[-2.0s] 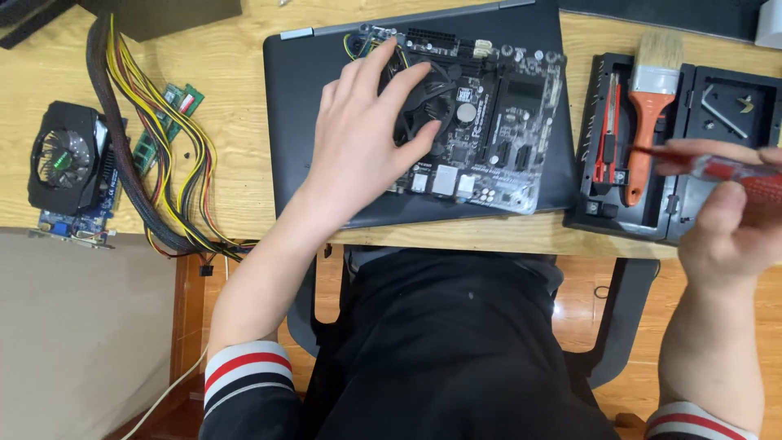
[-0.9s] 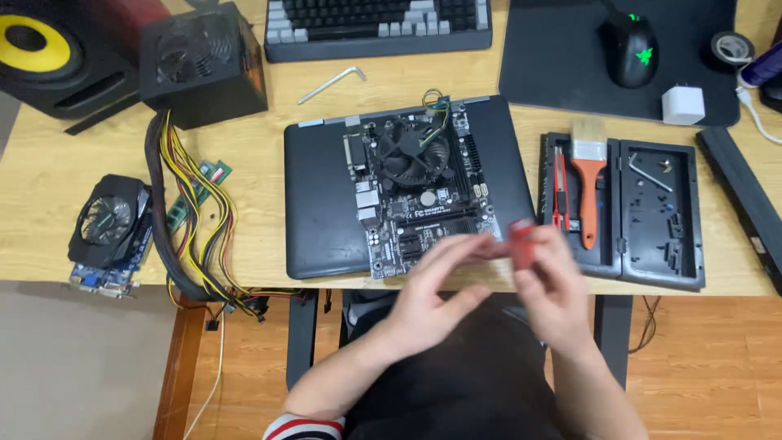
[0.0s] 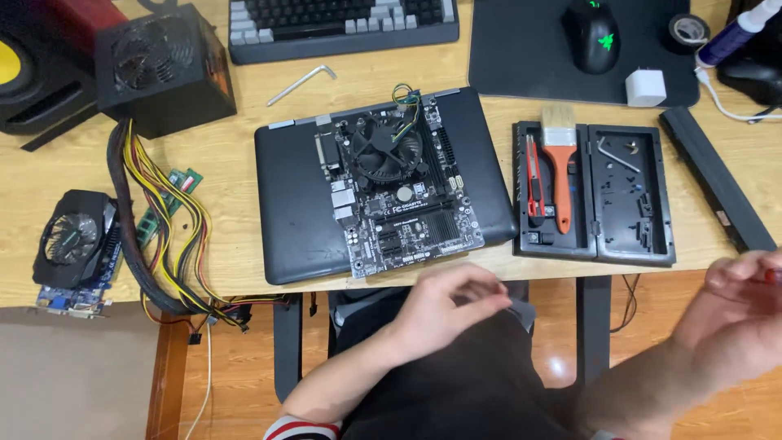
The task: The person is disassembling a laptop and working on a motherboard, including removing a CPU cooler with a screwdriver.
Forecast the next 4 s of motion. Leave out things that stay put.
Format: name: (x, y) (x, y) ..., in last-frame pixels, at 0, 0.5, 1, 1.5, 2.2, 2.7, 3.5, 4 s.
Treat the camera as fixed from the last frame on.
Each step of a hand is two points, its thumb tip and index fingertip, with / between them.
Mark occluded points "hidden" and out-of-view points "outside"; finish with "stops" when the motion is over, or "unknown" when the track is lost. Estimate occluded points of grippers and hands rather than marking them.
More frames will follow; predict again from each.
red-handled screwdriver: (770, 275) (526, 261) (526, 253) (549, 254) (544, 277) (590, 258) (581, 259) (503, 234)
left hand: (502, 304)/(499, 289) (424, 237)/(413, 215) (444, 252)/(430, 242) (477, 287)/(473, 286) (477, 277)/(482, 264) (471, 262)/(472, 251) (469, 256)/(470, 246) (484, 280)/(491, 265)
right hand: outside/(750, 278) (502, 264)/(508, 245) (518, 259)/(515, 240) (530, 261)/(524, 252) (510, 280)/(514, 267) (570, 261)/(564, 247) (556, 267)/(556, 238) (493, 268)/(492, 239)

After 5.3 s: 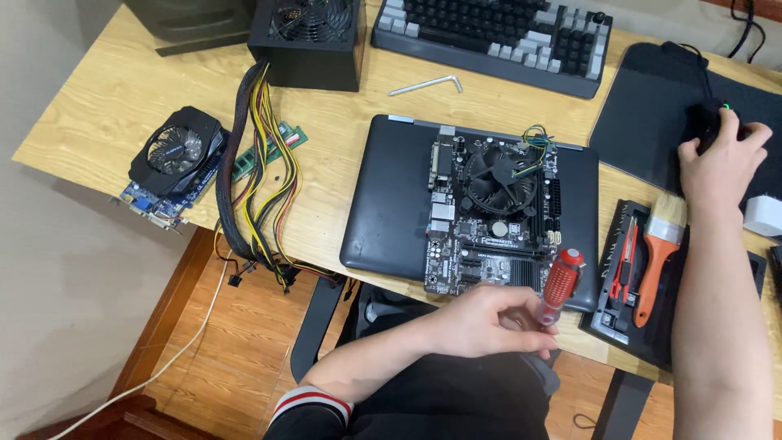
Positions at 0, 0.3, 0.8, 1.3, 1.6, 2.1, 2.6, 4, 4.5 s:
red-handled screwdriver: (556, 291) (556, 293) (568, 267) (635, 189) (628, 172) (618, 173) (614, 172) (603, 175) (586, 173)
black computer mouse with green logo: (714, 126) (715, 126) (728, 135) (728, 135) (728, 135) (728, 135) (728, 135) hidden hidden
left hand: (543, 346)/(548, 332) (542, 344)/(550, 333) (541, 323)/(530, 310) (519, 200)/(525, 181) (517, 215)/(526, 192) (502, 210)/(542, 186) (499, 215)/(544, 186) (509, 213)/(503, 140) (506, 211)/(499, 142)
right hand: (701, 156)/(725, 124) (699, 154)/(722, 125) (754, 131)/(772, 111) (641, 186)/(653, 153) (642, 165)/(647, 138) (631, 172)/(630, 129) (633, 171)/(631, 130) (604, 182)/(608, 168) (624, 174)/(613, 167)

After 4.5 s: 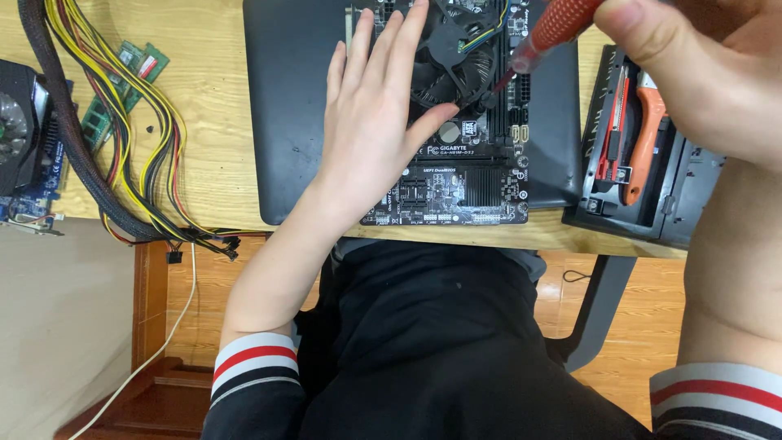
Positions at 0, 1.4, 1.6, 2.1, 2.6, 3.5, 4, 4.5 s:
red-handled screwdriver: (550, 31) (738, 55) (717, 32) (715, 4) (702, 23) hidden hidden (601, 35)
left hand: (450, 109)/(414, 4) (452, 116)/(421, 21) (480, 129)/(478, 38) (489, 118)/(486, 101) (486, 120)/(490, 96) (465, 119)/(493, 77) (475, 122)/(492, 82) (464, 101)/(491, 76)
right hand: (609, 22)/(592, 8) (761, 21)/(718, 63) outside/(684, 32) (688, 18)/(675, 24) (684, 22)/(677, 23) unknown

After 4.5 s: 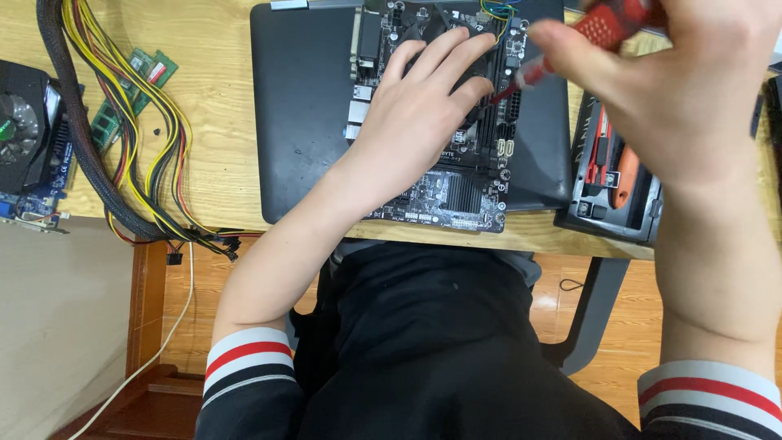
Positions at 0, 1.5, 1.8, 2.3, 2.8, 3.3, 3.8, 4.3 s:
motherboard with CPU cooler: (431, 117) (422, 115) (428, 107) (431, 124) (431, 124) (431, 124) (431, 124) (420, 84)
red-handled screwdriver: (574, 43) hidden outside outside outside outside outside outside
left hand: (453, 107)/(478, 82) (473, 123)/(469, 99) (473, 117)/(468, 102) (474, 132)/(481, 105) (345, 138)/(345, 107) (346, 144)/(341, 102) (375, 137)/(366, 85) (473, 80)/(455, 13)

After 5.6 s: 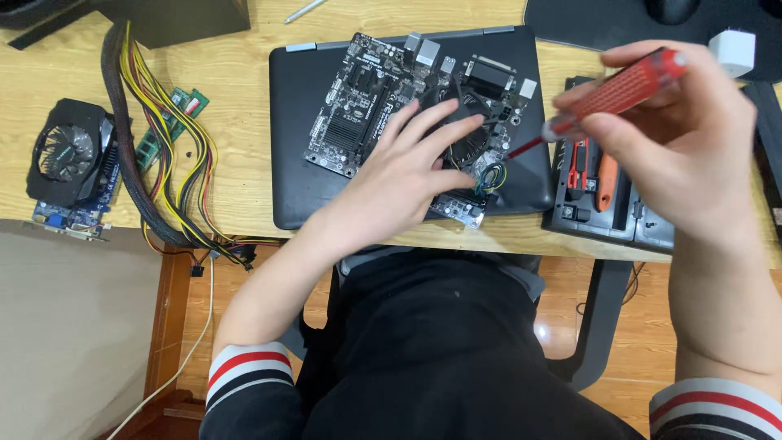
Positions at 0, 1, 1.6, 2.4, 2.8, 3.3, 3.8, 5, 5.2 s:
motherboard with CPU cooler: (422, 128) (416, 126) (416, 126) (402, 125) (412, 126) (422, 121) (416, 127) stops
red-handled screwdriver: (601, 100) (531, 121) (522, 143) (532, 93) (537, 205) (565, 207) (506, 142) (491, 153) (486, 164)
left hand: (433, 181)/(468, 188) (430, 195)/(464, 163) (423, 187)/(461, 149) (462, 136)/(435, 95) (442, 145)/(440, 113) (403, 138)/(427, 118) (415, 150)/(427, 120) stops
right hand: (597, 114)/(615, 57) (526, 138)/(551, 73) (545, 149)/(523, 118) (526, 107)/(530, 83) (524, 214)/(525, 187) (570, 206)/(588, 178) (510, 147)/(548, 121) (483, 160)/(522, 123) (479, 172)/(519, 130)

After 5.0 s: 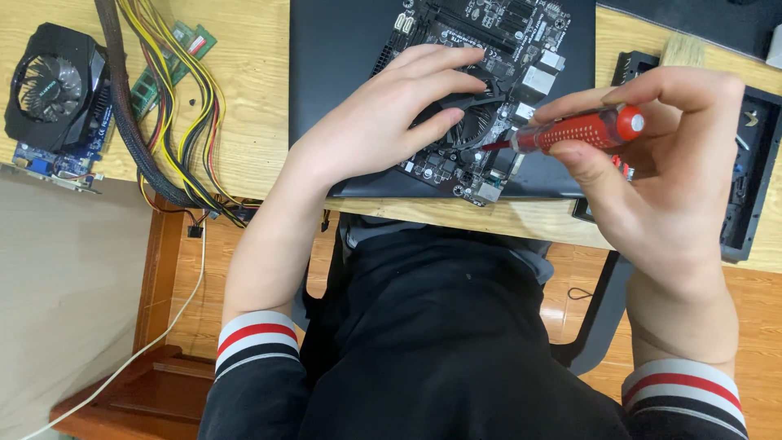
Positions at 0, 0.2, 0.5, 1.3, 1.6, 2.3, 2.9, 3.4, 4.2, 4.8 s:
motherboard with CPU cooler: (470, 93) (470, 93) (470, 93) (470, 93) (468, 83) (487, 88) (487, 88) (487, 88) (487, 93) (454, 104)
red-handled screwdriver: (572, 132) (561, 145) (546, 135) (678, 71) (678, 66) (560, 49) (542, 62) (536, 43) (683, 113) (537, 181)
left hand: (459, 117)/(475, 86) (460, 119)/(477, 85) (461, 122)/(477, 85) (480, 143)/(476, 80) (448, 122)/(471, 74) (450, 107)/(470, 88) (445, 113)/(471, 101) (447, 110)/(474, 91) (458, 126)/(469, 84) (484, 134)/(464, 102)
right hand: (555, 139)/(627, 97) (547, 153)/(619, 106) (529, 150)/(584, 104) (721, 80)/(686, 61) (746, 102)/(721, 69) (572, 61)/(620, 7) (538, 70)/(599, 19) (530, 50)/outside (672, 98)/(653, 57) (494, 207)/(523, 146)

